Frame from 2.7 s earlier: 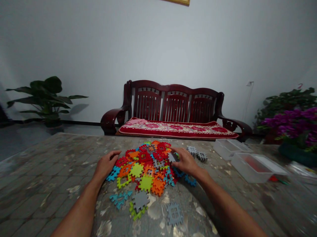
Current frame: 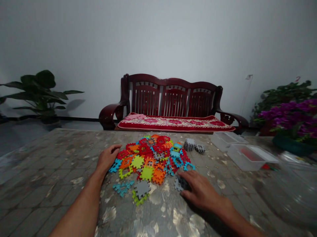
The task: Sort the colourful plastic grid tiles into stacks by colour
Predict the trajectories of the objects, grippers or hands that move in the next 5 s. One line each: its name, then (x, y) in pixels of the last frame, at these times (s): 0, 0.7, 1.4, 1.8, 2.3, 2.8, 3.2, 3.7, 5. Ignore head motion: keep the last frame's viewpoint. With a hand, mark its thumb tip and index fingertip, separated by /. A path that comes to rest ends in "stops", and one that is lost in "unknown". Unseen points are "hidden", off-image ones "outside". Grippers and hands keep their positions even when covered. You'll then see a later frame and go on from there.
grey window grid tile: (180, 184) (196, 147) (191, 140) (190, 141) (189, 141) (190, 141) (188, 141) (188, 141) hidden
solid grey tile: (142, 189) (142, 189) (142, 189) (142, 189) (142, 189) (142, 189) (142, 189) (141, 188) (191, 138)
right hand: (184, 195)/(178, 177) (196, 151)/(192, 138) (195, 143)/(191, 129) (194, 147)/(191, 129) (191, 148)/(186, 131) (191, 145)/(187, 130) (157, 184)/(150, 180) (146, 196)/(132, 185) (192, 143)/(188, 131)

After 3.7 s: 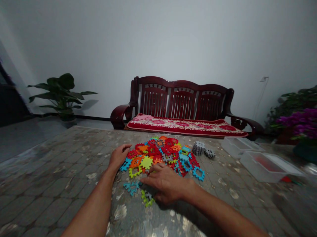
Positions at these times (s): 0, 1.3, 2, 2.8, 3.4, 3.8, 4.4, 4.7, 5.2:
solid grey tile: (150, 189) (201, 142) stops
right hand: (155, 198)/(142, 185) (201, 147)/(197, 134) (203, 151)/(196, 134) (203, 147)/(199, 132) (211, 156)/(206, 141) (212, 157)/(204, 144) (190, 155)/(186, 151) (169, 164)/(168, 161) (169, 157)/(168, 158)

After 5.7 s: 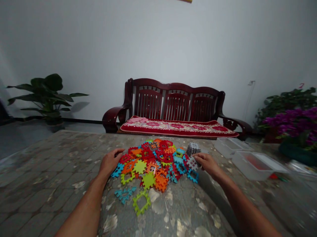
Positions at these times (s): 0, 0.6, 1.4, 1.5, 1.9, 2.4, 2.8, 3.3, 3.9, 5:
grey grid tile: (192, 163) (202, 172) (206, 151) stops
grey grid tile: hidden hidden hidden hidden hidden hidden hidden hidden (168, 144) (203, 170)
right hand: (195, 159)/(193, 162) (207, 178)/(201, 163) (209, 155)/(207, 144) (208, 154)/(206, 143) (207, 158)/(203, 142) (206, 158)/(197, 144) (208, 157)/(199, 144) (165, 148)/(161, 141) (169, 147)/(168, 147) (205, 177)/(202, 162)

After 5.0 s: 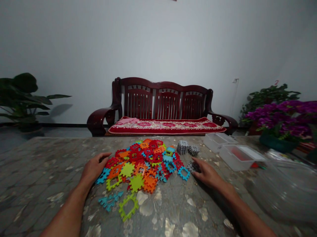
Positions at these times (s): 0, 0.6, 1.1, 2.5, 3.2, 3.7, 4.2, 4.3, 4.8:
grey grid tile: (192, 167) (198, 147) (195, 147) stops
left hand: (107, 157)/(110, 155) (107, 158)/(110, 155) (107, 158)/(110, 155) (111, 158)/(115, 155) (111, 158)/(118, 156) (114, 160)/(118, 158) (116, 163)/(119, 160) stops
right hand: (194, 173)/(191, 159) (196, 148)/(201, 141) (192, 149)/(199, 141) (202, 166)/(204, 159) (196, 170)/(192, 165) (194, 169)/(190, 166) (192, 169)/(188, 167) (191, 169)/(188, 165) (177, 169)/(174, 163)

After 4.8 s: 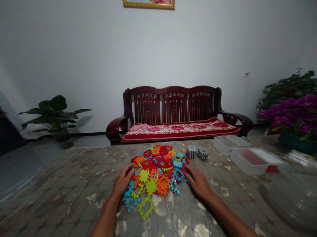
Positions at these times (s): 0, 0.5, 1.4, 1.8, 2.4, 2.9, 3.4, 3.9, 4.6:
left hand: (133, 169)/(135, 165) (134, 166)/(136, 161) (135, 166)/(136, 162) (136, 167)/(138, 163) (136, 167)/(137, 164) (136, 167)/(137, 165) (136, 167)/(137, 165) (138, 167)/(141, 167) (129, 174)/(133, 169)
right hand: (187, 174)/(184, 168) (188, 168)/(185, 162) (186, 167)/(183, 161) (181, 169)/(179, 165) (182, 165)/(179, 162) (209, 174)/(201, 167) (203, 164)/(202, 161) (205, 160)/(203, 160) (185, 173)/(181, 172)

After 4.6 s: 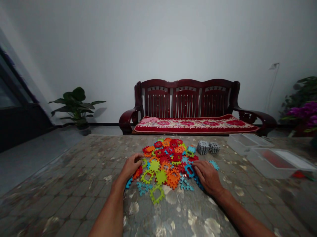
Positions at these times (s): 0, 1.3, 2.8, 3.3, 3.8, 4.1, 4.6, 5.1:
grey grid tile: hidden hidden (179, 160) (215, 144) stops
left hand: (141, 162)/(144, 158) (143, 166)/(147, 165) (180, 156)/(176, 161) (146, 148)/(146, 148) (141, 152)/(142, 150) (142, 151)/(143, 149) (135, 157)/(137, 154) (138, 154)/(140, 151)
right hand: (196, 167)/(191, 166) (193, 162)/(188, 160) (181, 164)/(181, 152) (210, 147)/(212, 139) (217, 146)/(212, 139) (218, 148)/(212, 140) (201, 149)/(196, 147) (164, 155)/(161, 154)

